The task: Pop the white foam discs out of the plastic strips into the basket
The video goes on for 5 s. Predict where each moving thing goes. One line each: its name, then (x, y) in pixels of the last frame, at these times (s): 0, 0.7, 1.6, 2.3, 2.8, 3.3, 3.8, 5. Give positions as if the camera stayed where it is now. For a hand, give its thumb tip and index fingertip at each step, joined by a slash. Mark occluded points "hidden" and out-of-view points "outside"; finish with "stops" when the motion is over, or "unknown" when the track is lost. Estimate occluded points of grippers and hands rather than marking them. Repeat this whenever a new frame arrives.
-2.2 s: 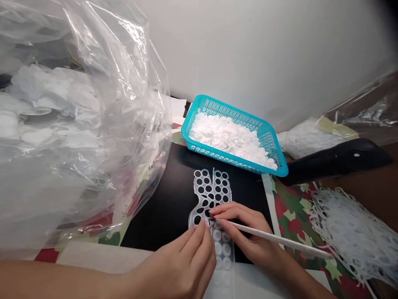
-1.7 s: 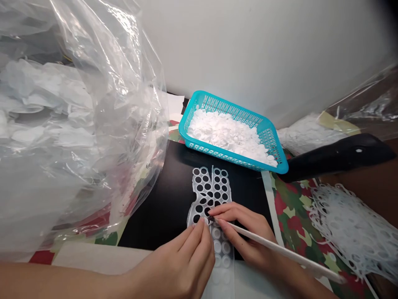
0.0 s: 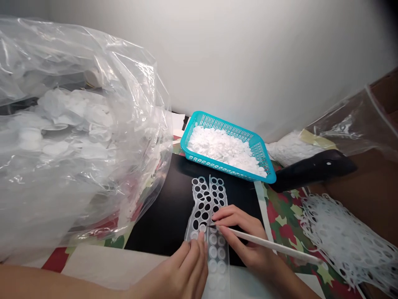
long white-handled pick tool: (264, 243) (267, 252) (273, 260) (247, 276) (264, 259) (261, 268) (254, 271) (267, 268)
left hand: (200, 273)/(208, 253) (199, 271)/(207, 252) (210, 287)/(222, 269) (210, 297)/(223, 265) (209, 292)/(223, 266) (209, 298)/(223, 267) (213, 284)/(224, 265) (212, 284)/(224, 265)
right hand: (223, 231)/(216, 232) (234, 222)/(228, 212) (232, 243)/(222, 244) (230, 248)/(215, 239) (239, 234)/(229, 229) (235, 248)/(224, 246) (235, 251)/(221, 241) (237, 246)/(225, 242)

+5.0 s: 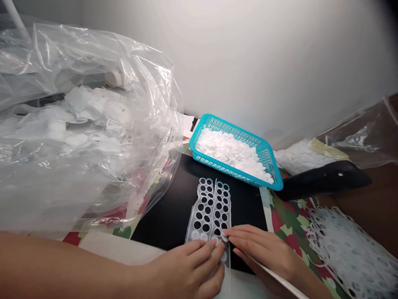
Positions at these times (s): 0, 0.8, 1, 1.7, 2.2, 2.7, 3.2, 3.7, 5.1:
translucent perforated plastic strip: (211, 233) (211, 232) (211, 232) (212, 232) (211, 232) (211, 230) (215, 226) (218, 230) (217, 227)
long white-handled pick tool: (271, 273) (269, 276) (265, 278) (316, 241) (306, 221) (279, 250) (267, 237) (254, 255) (258, 243)
left hand: (213, 284)/(226, 266) (213, 286)/(226, 267) (213, 283)/(226, 265) (211, 284)/(225, 268) (209, 283)/(224, 268) (209, 283)/(230, 265) outside/(229, 277) (210, 288)/(225, 249) outside/(225, 251)
right hand: (240, 249)/(228, 243) (237, 252)/(226, 247) (236, 250)/(223, 243) (266, 213)/(258, 207) (276, 191)/(274, 184) (241, 220)/(234, 214) (235, 212)/(228, 206) (218, 228)/(210, 220) (232, 209)/(222, 201)

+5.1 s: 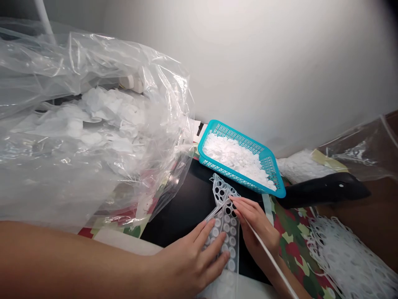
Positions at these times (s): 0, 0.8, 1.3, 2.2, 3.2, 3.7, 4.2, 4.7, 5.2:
long white-handled pick tool: (264, 248) (258, 259) (256, 261) (265, 261) (276, 253) (274, 265) (272, 268) (269, 271) (281, 254)
left hand: outside/(230, 254) (214, 281)/(231, 251) (219, 298)/(231, 250) outside/(235, 245) outside/(233, 247) outside/(233, 247) outside/(234, 249) outside/(233, 249) outside/(231, 255)
right hand: (238, 213)/(230, 205) (230, 231)/(220, 223) (228, 232)/(217, 223) (240, 236)/(229, 228) (257, 221)/(251, 211) (246, 238)/(236, 230) (243, 242)/(233, 233) (241, 240)/(232, 231) (254, 220)/(248, 211)

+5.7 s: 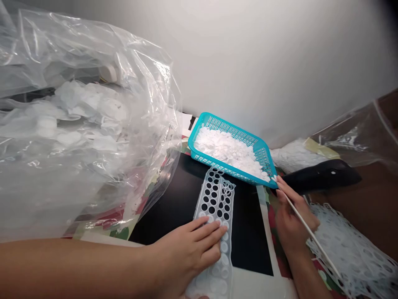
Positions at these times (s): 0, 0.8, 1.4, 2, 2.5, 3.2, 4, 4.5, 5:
long white-handled pick tool: (307, 228) (310, 227) (294, 248) (255, 263) (242, 263) (298, 238) (252, 265) (252, 262) (245, 263)
left hand: outside/(226, 248) outside/(232, 264) outside/(238, 268) outside/(235, 268) stops
right hand: (277, 194)/(279, 183) (277, 194)/(274, 187) (248, 217)/(240, 209) (214, 237)/(206, 229) (218, 230)/(206, 220) (254, 204)/(248, 194) (224, 243)/(209, 234) (223, 241)/(209, 233) (221, 236)/(208, 229)

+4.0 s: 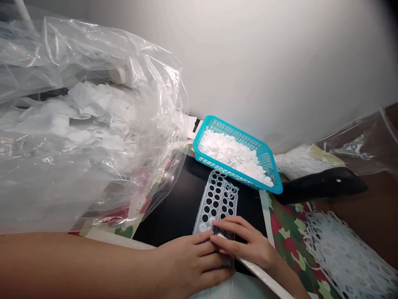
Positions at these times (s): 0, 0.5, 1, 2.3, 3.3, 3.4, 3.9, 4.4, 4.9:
long white-handled pick tool: (255, 269) (254, 267) (247, 267) (266, 266) (261, 269) (259, 269) (272, 255) (299, 256) (267, 269)
left hand: outside/(235, 273) outside/(235, 272) outside/(236, 272) (208, 297)/(238, 271) outside/(237, 271) outside/(237, 271) outside/(239, 272) outside/(238, 270) outside/(238, 271)
right hand: (226, 246)/(212, 236) (225, 244)/(211, 235) (224, 239)/(210, 231) (238, 245)/(223, 236) (234, 248)/(221, 236) (233, 246)/(220, 235) (249, 230)/(235, 218) (265, 228)/(254, 217) (247, 250)/(230, 239)

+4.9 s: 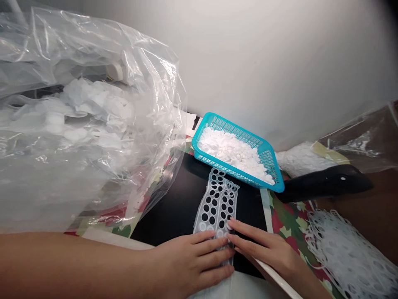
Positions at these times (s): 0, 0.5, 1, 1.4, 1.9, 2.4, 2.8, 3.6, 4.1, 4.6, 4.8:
translucent perforated plastic strip: (216, 226) (216, 226) (216, 225) (215, 225) (217, 226) (219, 226) (220, 226) (221, 229) (216, 249) stops
long white-handled pick tool: (267, 269) (264, 270) (262, 270) (266, 269) (283, 254) (294, 254) (304, 253) (299, 251) (284, 248) (271, 231) (272, 232)
left hand: outside/(237, 270) outside/(235, 270) outside/(234, 269) outside/(238, 271) outside/(236, 272) outside/(237, 271) outside/(240, 272) (218, 277)/(230, 259) (221, 234)/(223, 224) (223, 231)/(220, 225) (221, 230)/(219, 225)
right hand: (246, 249)/(230, 238) (244, 254)/(227, 239) (244, 257)/(227, 242) (241, 247)/(226, 235) (253, 225)/(241, 214) (265, 222)/(256, 211) (272, 222)/(266, 209) (249, 227)/(238, 221) (245, 232)/(233, 228) (246, 222)/(234, 219) (245, 223)/(234, 221)

